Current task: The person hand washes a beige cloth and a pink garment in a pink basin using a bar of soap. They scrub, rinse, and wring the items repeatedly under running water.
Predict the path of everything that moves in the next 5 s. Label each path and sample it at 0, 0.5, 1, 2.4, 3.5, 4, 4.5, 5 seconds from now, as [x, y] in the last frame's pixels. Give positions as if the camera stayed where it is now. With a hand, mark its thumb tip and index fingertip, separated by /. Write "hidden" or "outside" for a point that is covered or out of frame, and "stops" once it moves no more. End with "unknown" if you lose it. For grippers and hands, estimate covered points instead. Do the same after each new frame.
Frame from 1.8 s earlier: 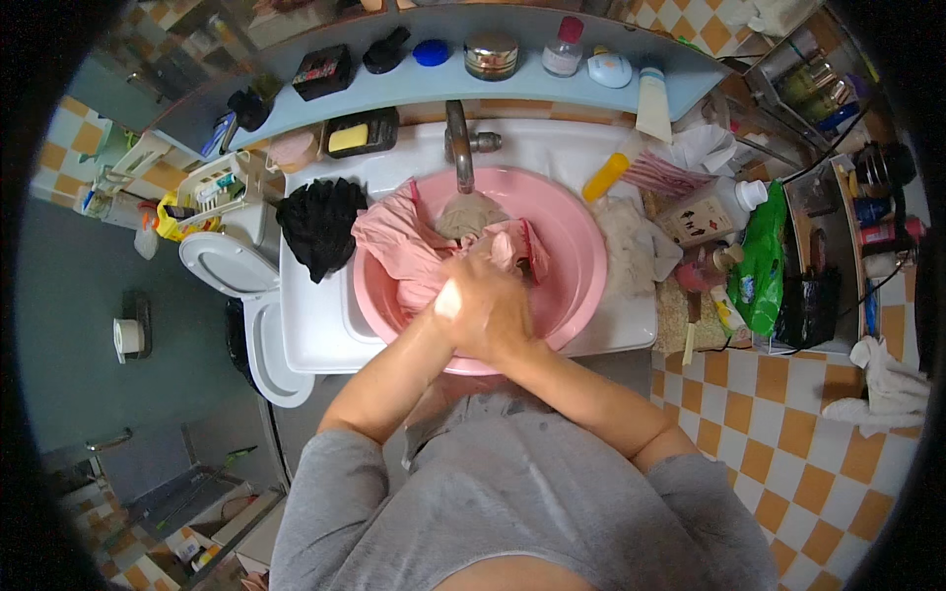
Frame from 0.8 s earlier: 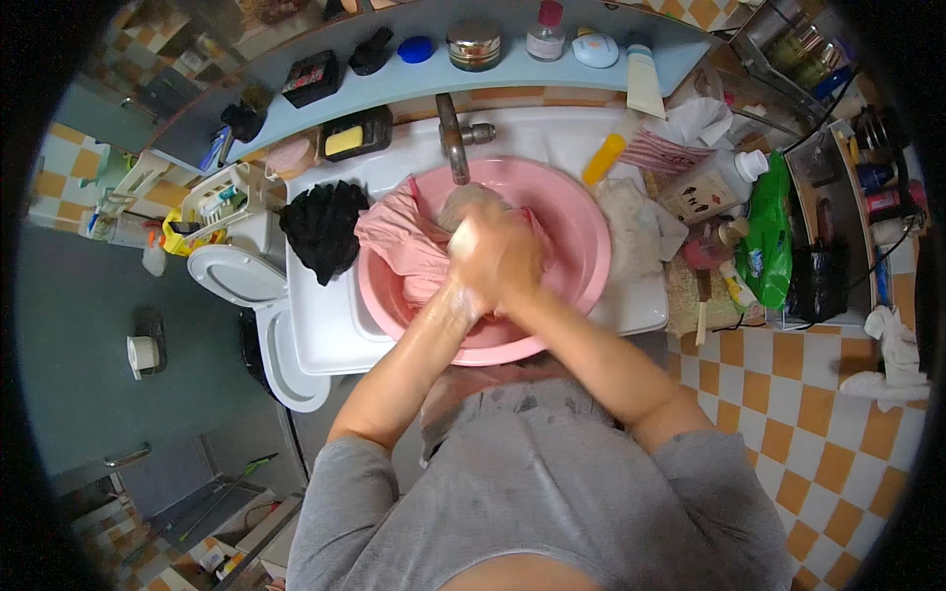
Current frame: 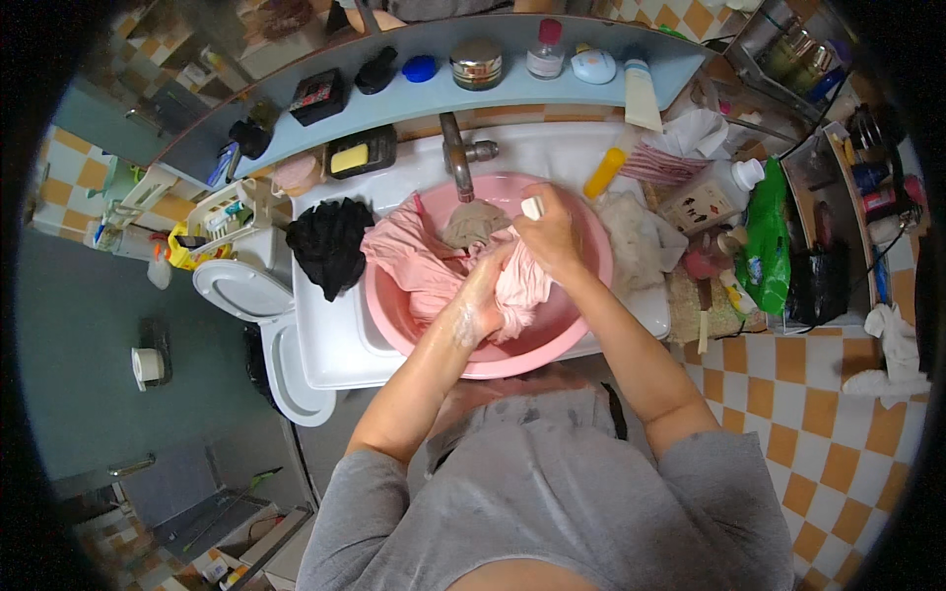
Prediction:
pink garment: [451, 270] [459, 261] [448, 261] [464, 268] [433, 262] [452, 276] [436, 263] [448, 275]
white bar of soap: [532, 210] [436, 328] [487, 230] [555, 215] [441, 322] [511, 209] [448, 326] [532, 207]
left hand: [515, 244]/[533, 245] [500, 241]/[521, 235] [485, 243]/[502, 235] [513, 231]/[541, 235] [482, 251]/[503, 254] [521, 243]/[539, 247] [481, 246]/[504, 240] [506, 243]/[525, 248]
right hand: [511, 219]/[518, 201] [458, 279]/[452, 258] [473, 245]/[483, 231] [536, 190]/[537, 189] [461, 289]/[454, 265] [505, 235]/[508, 212] [462, 294]/[458, 261] [513, 217]/[526, 198]

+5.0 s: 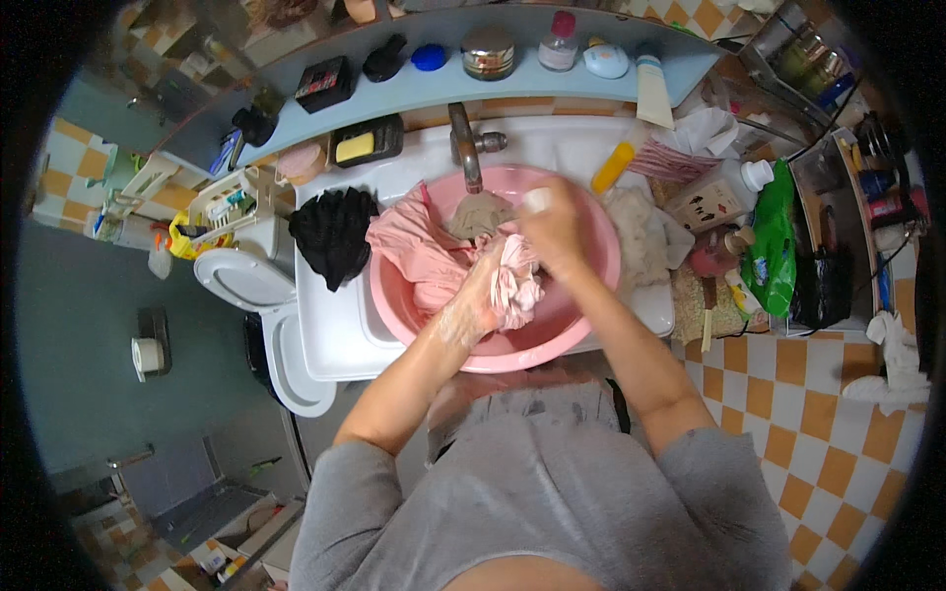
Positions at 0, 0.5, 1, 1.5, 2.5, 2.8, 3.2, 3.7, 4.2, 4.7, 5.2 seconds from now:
pink garment: [451, 269] [459, 269] [463, 273] [461, 260] [458, 267] [473, 262] [474, 256] [475, 252] [467, 264] [462, 257] [430, 266]
white bar of soap: [537, 201] [584, 240] [584, 245] [566, 260] [579, 234] [569, 265] [558, 258] [577, 252] [556, 232] [551, 255] [480, 241]
left hand: [510, 237]/[529, 242] [509, 228]/[532, 239] [513, 236]/[535, 244] [499, 222]/[516, 216] [550, 264]/[528, 221] [474, 242]/[463, 217] [460, 237]/[452, 216] [469, 238]/[471, 226] [484, 242]/[492, 216] [482, 238]/[494, 229] [473, 240]/[496, 237]
right hand: [517, 210]/[530, 192] [565, 227]/[555, 200] [555, 225]/[560, 221] [535, 252]/[548, 240] [548, 239]/[555, 223] [537, 283]/[536, 255] [522, 271]/[529, 251] [535, 255]/[548, 242] [528, 227]/[538, 219] [525, 206]/[512, 205] [463, 248]/[474, 239]

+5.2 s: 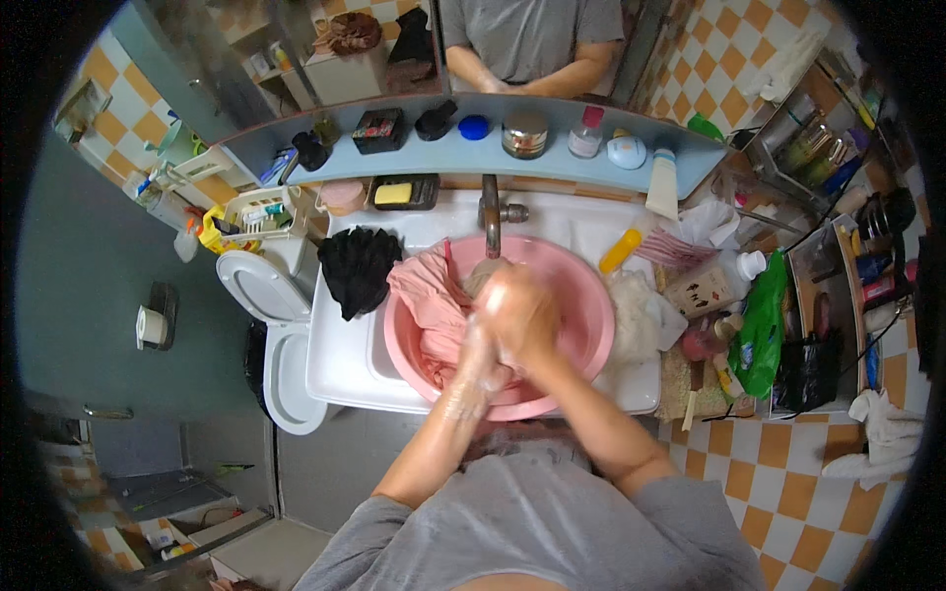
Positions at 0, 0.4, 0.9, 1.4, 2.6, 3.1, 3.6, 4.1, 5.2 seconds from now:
pink garment: [443, 313] [447, 305] [453, 311] [455, 300] [454, 307] [446, 307] [452, 301] [462, 310] [477, 329]
white bar of soap: [492, 300] [446, 375] [513, 280] [437, 376] [456, 361] [459, 355] [468, 337] [534, 280] [551, 347]
left hand: [486, 298]/[507, 299] [466, 290]/[485, 289] [496, 294]/[517, 292] [488, 295]/[504, 291] [499, 285]/[522, 285] [469, 284]/[494, 292] [491, 290]/[510, 288] [486, 279]/[511, 287] [484, 276]/[509, 296]
right hand: [476, 303]/[487, 297] [465, 301]/[476, 293] [483, 302]/[493, 292] [453, 339]/[460, 324] [473, 325]/[478, 319] [462, 335]/[469, 323] [470, 315]/[481, 306] [505, 290]/[516, 284] [545, 303]/[540, 304]

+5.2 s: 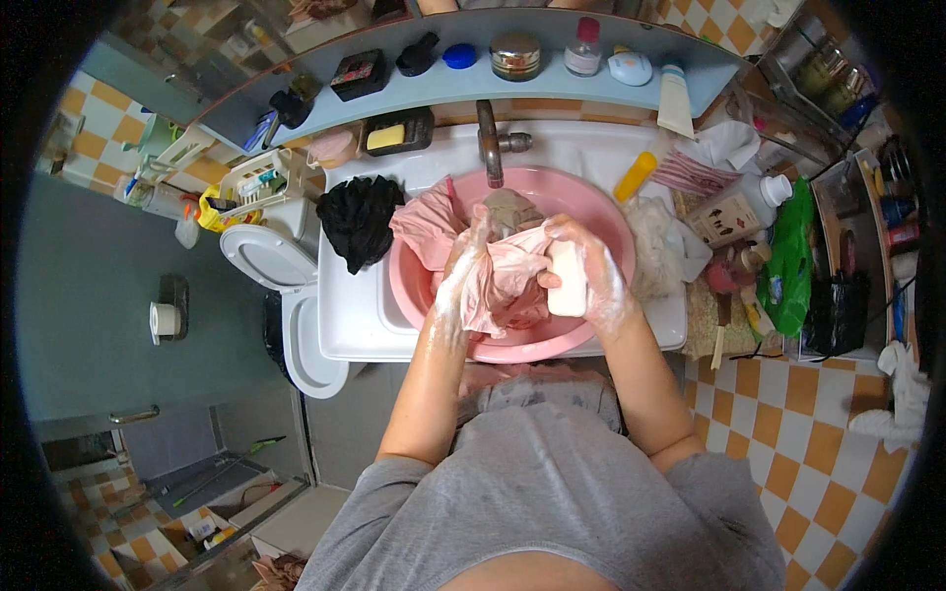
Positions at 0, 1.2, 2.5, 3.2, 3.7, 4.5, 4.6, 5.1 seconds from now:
pink garment: [485, 266] [471, 256] [475, 249] [463, 261] [464, 247] [506, 227] [508, 232] [493, 236]
white bar of soap: [566, 279] [460, 337] [607, 210] [509, 219] [458, 305] [618, 228] [596, 221] [477, 287]
left hand: [488, 209]/[517, 228] [460, 218]/[487, 225] [512, 227]/[548, 241] [497, 221]/[529, 226] [490, 224]/[518, 226] [459, 220]/[487, 217] [482, 229]/[509, 223] [502, 230]/[533, 221]
right hand: [556, 231]/[550, 232] [462, 300]/[470, 294] [581, 166]/[586, 162] [475, 243]/[481, 224] [470, 268]/[478, 252] [573, 180]/[567, 166] [538, 198]/[537, 180] [470, 264]/[472, 249]

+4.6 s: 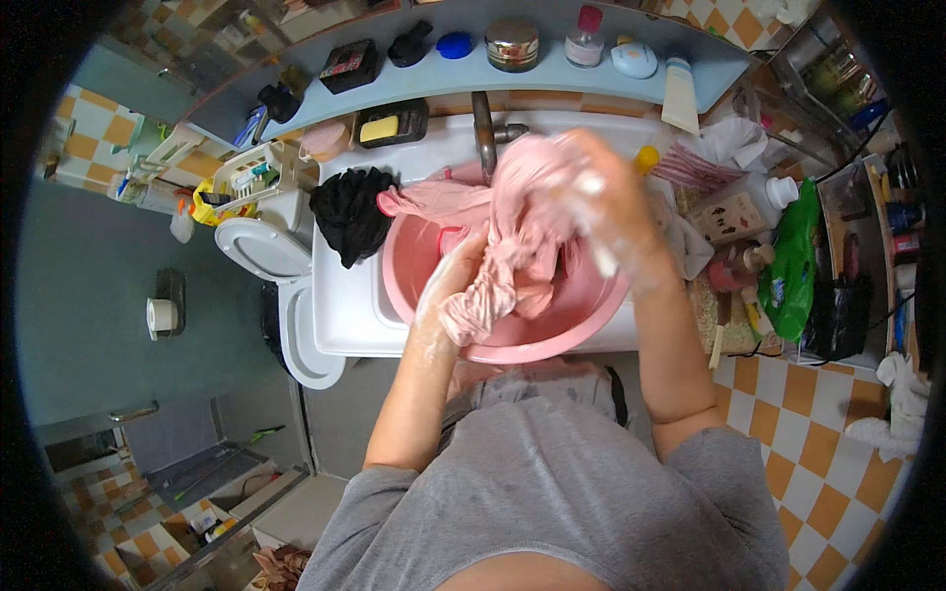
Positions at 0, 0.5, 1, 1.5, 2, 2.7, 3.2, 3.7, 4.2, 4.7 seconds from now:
pink garment: [506, 229] [490, 232] [501, 252] [505, 238] [484, 244] [510, 235] [484, 246] [503, 251] [503, 246] [511, 233]
white bar of soap: [597, 222] [473, 284] [529, 207] [458, 305] hidden hidden hidden [594, 245] [468, 230] [463, 269]
left hand: [479, 224]/[507, 218] [500, 225]/[532, 215] [499, 213]/[534, 223] [495, 209]/[538, 220] [500, 216]/[528, 222] [501, 230]/[517, 217] [524, 251]/[539, 235] [519, 251]/[525, 226] [501, 241]/[511, 215] [493, 218]/[520, 214]
right hand: [537, 196]/[536, 177] [466, 260]/[468, 245] [522, 219]/[524, 203] [460, 284]/[458, 272] [477, 231]/[484, 221] [461, 279]/[459, 274] [479, 231]/[481, 222] [553, 185]/[539, 180] [466, 229]/[467, 212] [481, 235]/[492, 209]

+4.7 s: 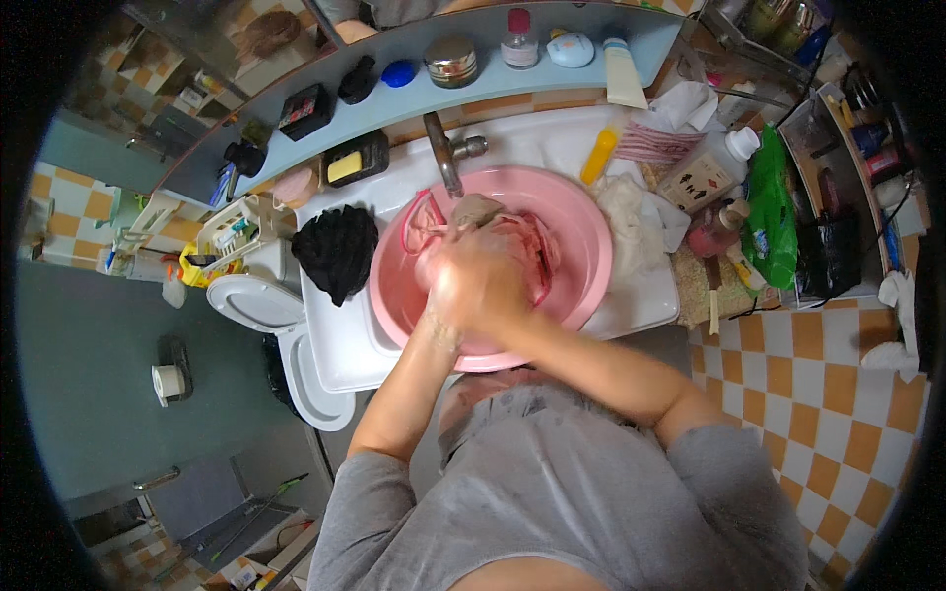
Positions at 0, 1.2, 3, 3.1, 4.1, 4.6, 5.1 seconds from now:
pink garment: [485, 244] [478, 247] [523, 235] [517, 235] [480, 253] [490, 267] [484, 250]
white bar of soap: [445, 288] hidden [602, 260] [601, 250] [542, 198] [506, 197] [421, 335]
left hand: [465, 233]/[490, 224] [453, 245]/[475, 226] [458, 236]/[445, 213] [483, 229]/[483, 205] [424, 256]/[446, 226] [454, 246]/[489, 246] [468, 244]/[505, 243]
right hand: [456, 252]/[462, 224] [442, 280]/[436, 261] [586, 177]/[551, 189] [572, 181]/[532, 189] [521, 212]/[520, 192] [494, 230]/[487, 199] [437, 278]/[432, 251]

